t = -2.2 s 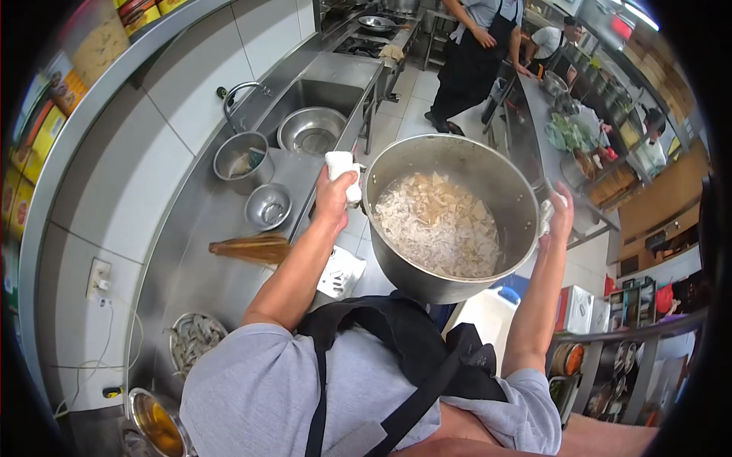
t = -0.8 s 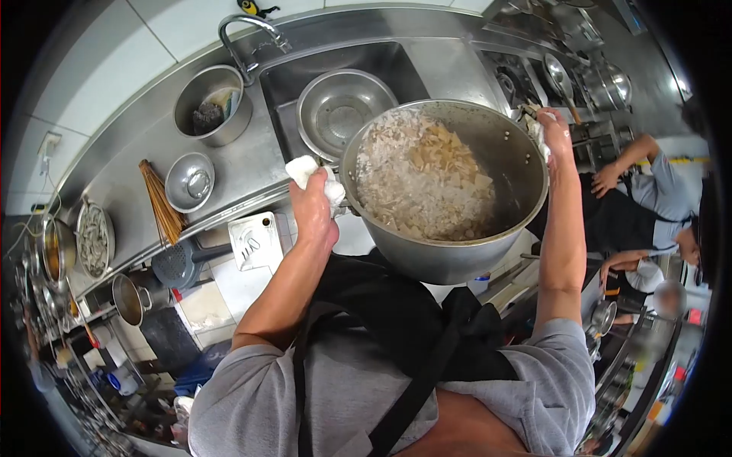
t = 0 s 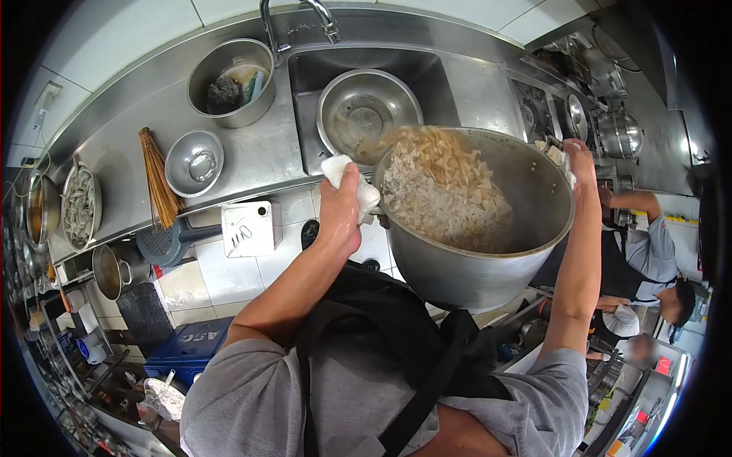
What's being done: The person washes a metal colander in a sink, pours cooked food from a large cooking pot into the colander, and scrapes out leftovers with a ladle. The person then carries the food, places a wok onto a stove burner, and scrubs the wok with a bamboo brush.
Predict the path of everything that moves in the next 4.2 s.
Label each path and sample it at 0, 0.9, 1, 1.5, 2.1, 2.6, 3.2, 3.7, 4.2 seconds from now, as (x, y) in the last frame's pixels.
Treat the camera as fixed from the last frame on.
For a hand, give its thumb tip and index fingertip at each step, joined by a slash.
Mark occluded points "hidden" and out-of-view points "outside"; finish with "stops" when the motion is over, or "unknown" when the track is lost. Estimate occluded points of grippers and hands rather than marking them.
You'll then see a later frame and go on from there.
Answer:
large metal cooking pot: (472, 215) (475, 213) (477, 211) (480, 209) (477, 197) (483, 188) (480, 162) (467, 124) (471, 125)
folded white cloth: (349, 181) (347, 172) (348, 171) (352, 180) (346, 158) (345, 151) (342, 149) (342, 164) (344, 162)
crumpled white cloth: (564, 165) (563, 145) (562, 143) (557, 126) (548, 108) (544, 100) hidden hidden hidden
left hand: (350, 164)/(350, 172) (348, 156)/(349, 159) (349, 155)/(351, 157) (358, 162)/(359, 164) (346, 137)/(352, 149) (343, 127)/(354, 144) (341, 129)/(355, 145) (338, 150)/(349, 157) (337, 147)/(349, 153)
right hand: (565, 143)/(563, 139) (561, 123)/(559, 122) (560, 121)/(558, 119) (550, 103)/(549, 102) (547, 95)/(546, 93) (540, 85)/(536, 86) (526, 58)/(521, 64) (475, 28)/(475, 21) (462, 16)/(467, 13)

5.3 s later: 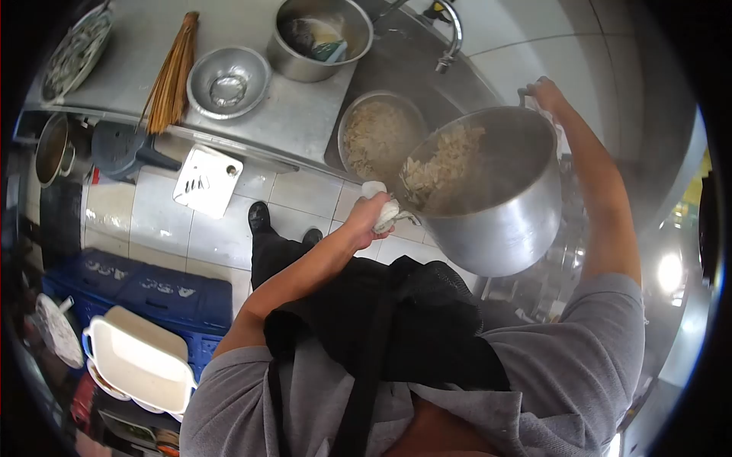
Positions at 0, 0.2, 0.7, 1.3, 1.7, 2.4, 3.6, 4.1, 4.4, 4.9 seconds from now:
large metal cooking pot: (484, 189) (493, 193) (477, 201) (470, 190) (448, 190) (334, 179) (283, 159) (286, 109) stops
folded white cloth: (381, 203) (394, 196) (497, 133) (445, 211) (349, 287) (341, 351) (226, 312) (246, 292) (204, 289) (51, 258)
crumpled white cloth: (549, 120) (548, 163) (531, 260) (514, 266) (496, 281) (385, 327) (296, 401) (343, 324) (318, 323) hidden
left hand: (388, 195)/(392, 206) (411, 196)/(408, 198) (503, 153)/(493, 129) (467, 222)/(438, 186) (360, 296)/(345, 269) (342, 363)/(339, 331) (224, 325)/(227, 290) (238, 296)/(238, 269) (190, 292)/(198, 269) (41, 256)/(50, 246)
right hand: (526, 88)/(530, 88) (566, 124)/(570, 122) (557, 248)/(553, 241) (541, 268)/(553, 255) (528, 285)/(544, 269) (439, 353)/(461, 331) (319, 407)/(341, 407) (341, 312)/(332, 289) (302, 313)/(283, 293) unknown

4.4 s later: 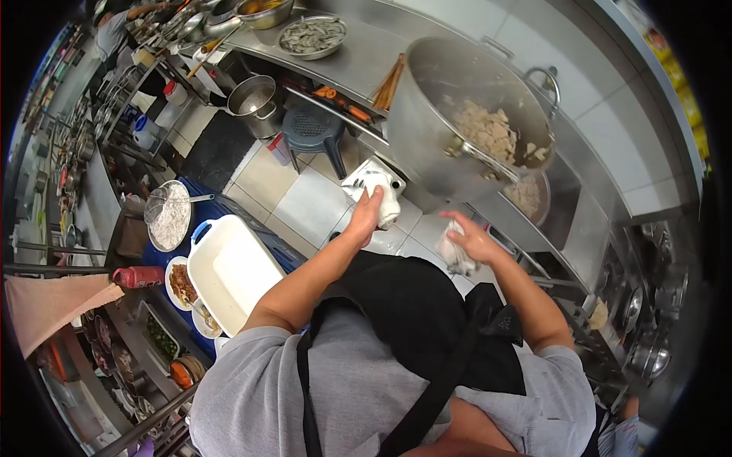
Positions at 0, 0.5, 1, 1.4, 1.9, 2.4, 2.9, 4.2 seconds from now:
folded white cloth: (382, 195) (244, 133) (228, 96) (165, 93) (157, 83) (164, 64) (178, 47) (266, 66)
crumpled white cloth: (457, 249) hidden hidden hidden (188, 35) (187, 45) (188, 38) hidden
long metal ladle with wooden handle: (220, 45) (220, 45) (220, 45) (220, 45) (220, 45) (220, 45) (218, 45) (259, 248)
left hand: (377, 185)/(383, 184) (237, 125)/(247, 128) (223, 89)/(232, 91) (161, 88)/(167, 90) (154, 79)/(160, 80) (163, 60)/(167, 62) (177, 43)/(183, 44) (267, 63)/(277, 67)

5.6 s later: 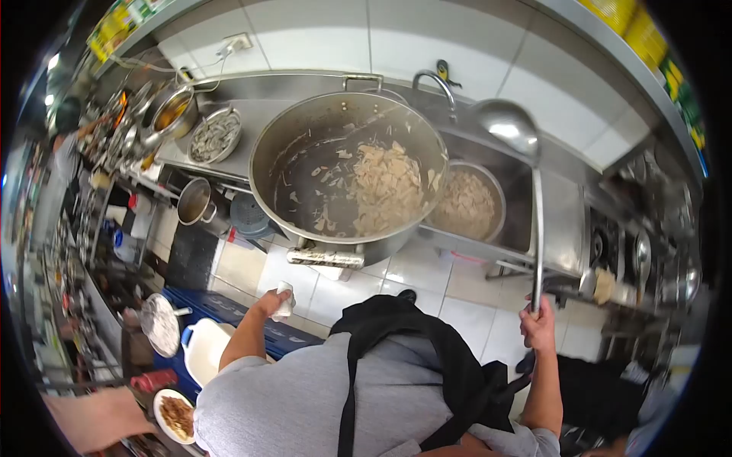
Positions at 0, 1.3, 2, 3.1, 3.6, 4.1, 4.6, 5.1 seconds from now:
large metal cooking pot: (348, 171) (343, 174) (389, 155) (443, 170) (447, 164) (451, 166) (448, 167) (447, 172)
folded white cloth: (284, 299) (273, 237) (380, 151) (482, 167) (495, 158) (500, 158) (500, 157) (496, 152)
long metal ladle with wooden handle: (538, 217) (456, 186) (494, 194) (482, 207) (491, 208) (508, 191) (515, 178) (510, 175)
left hand: (288, 292)/(288, 298) (296, 226)/(271, 239) (404, 155)/(368, 139) (498, 180)/(464, 163) (509, 170)/(478, 150) (514, 172)/(483, 154) (512, 170)/(484, 150) (510, 166)/(480, 149)
right hand: (519, 315)/(526, 300) (532, 240)/(526, 223) (555, 236)/(548, 225) (541, 203)/(518, 196) (548, 206)/(527, 198) (571, 192)/(550, 184) (584, 178)/(566, 171) (576, 195)/(561, 178)

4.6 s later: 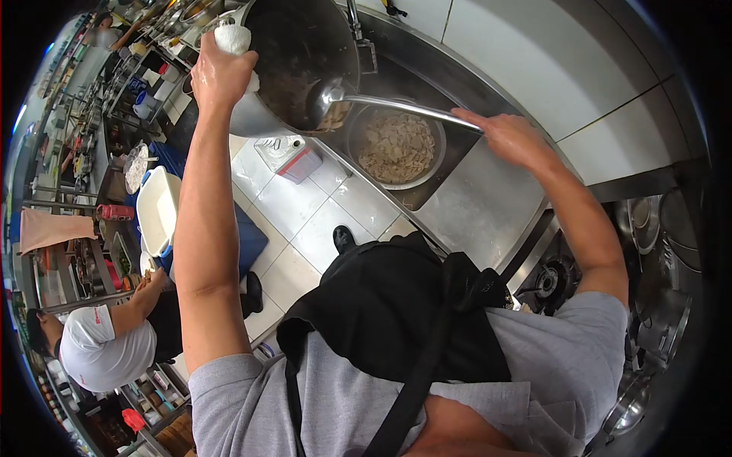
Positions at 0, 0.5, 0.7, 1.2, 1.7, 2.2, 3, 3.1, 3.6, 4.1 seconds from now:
large metal cooking pot: (292, 66) (294, 71) (294, 66) (293, 68) (292, 77) (294, 66) (292, 69) (293, 68) (283, 75) (280, 82)
folded white cloth: (234, 43) (234, 40) (230, 43) (228, 45) (236, 44) (233, 43) (242, 44) (242, 45) (246, 46) (262, 45)
long metal ladle with wooden handle: (403, 106) (395, 100) (346, 91) (365, 114) (438, 99) (343, 94) (362, 79) (355, 76) (392, 104) (392, 101)
left hand: (249, 54)/(220, 39) (251, 51)/(221, 40) (247, 53)/(217, 37) (244, 55)/(217, 40) (251, 55)/(223, 41) (249, 55)/(221, 40) (255, 59)/(229, 40) (255, 60)/(231, 41) (256, 60)/(234, 39) (275, 58)/(248, 39)
right hand: (498, 137)/(459, 110) (476, 154)/(449, 117) (403, 128)/(376, 95) (441, 139)/(400, 118) (533, 133)/(493, 107) (399, 124)/(364, 97) (424, 107)/(382, 81) (417, 103)/(376, 81) (461, 137)/(425, 106) (464, 153)/(433, 114)

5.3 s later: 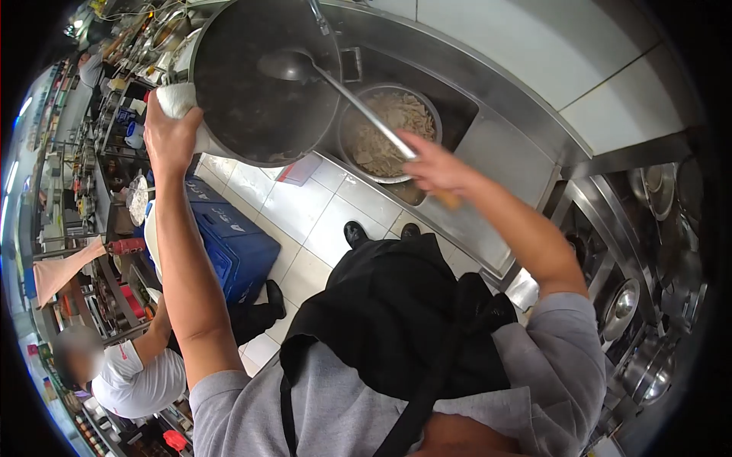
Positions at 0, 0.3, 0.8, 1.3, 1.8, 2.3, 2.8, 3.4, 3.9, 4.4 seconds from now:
large metal cooking pot: (263, 80) (260, 84) (236, 100) (242, 109) (236, 108) (222, 97) (223, 107) (226, 96) (231, 94) (225, 92)
folded white cloth: (178, 103) (162, 113) (142, 157) (148, 156) (148, 152) (144, 149) (145, 157) (155, 125) (159, 120) (148, 126)
long metal ladle with wooden handle: (364, 112) (257, 116) (324, 103) (308, 139) (350, 136) (322, 148) (304, 146) (294, 76) (278, 89) (258, 95)
left hand: (195, 106)/(174, 93) (177, 118)/(171, 102) (156, 155)/(147, 139) (163, 160)/(153, 139) (162, 154)/(152, 139) (158, 149)/(146, 137) (158, 159)/(146, 144) (170, 134)/(158, 118) (173, 130)/(160, 111) (161, 135)/(152, 120)
right hand: (406, 171)/(397, 134) (240, 148)/(264, 120) (372, 133)/(347, 104) (357, 170)/(333, 137) (430, 182)/(398, 149) (403, 187)/(367, 151) (344, 161)/(304, 138) (365, 101)/(322, 78) (341, 133)/(308, 98) (313, 132)/(285, 99)

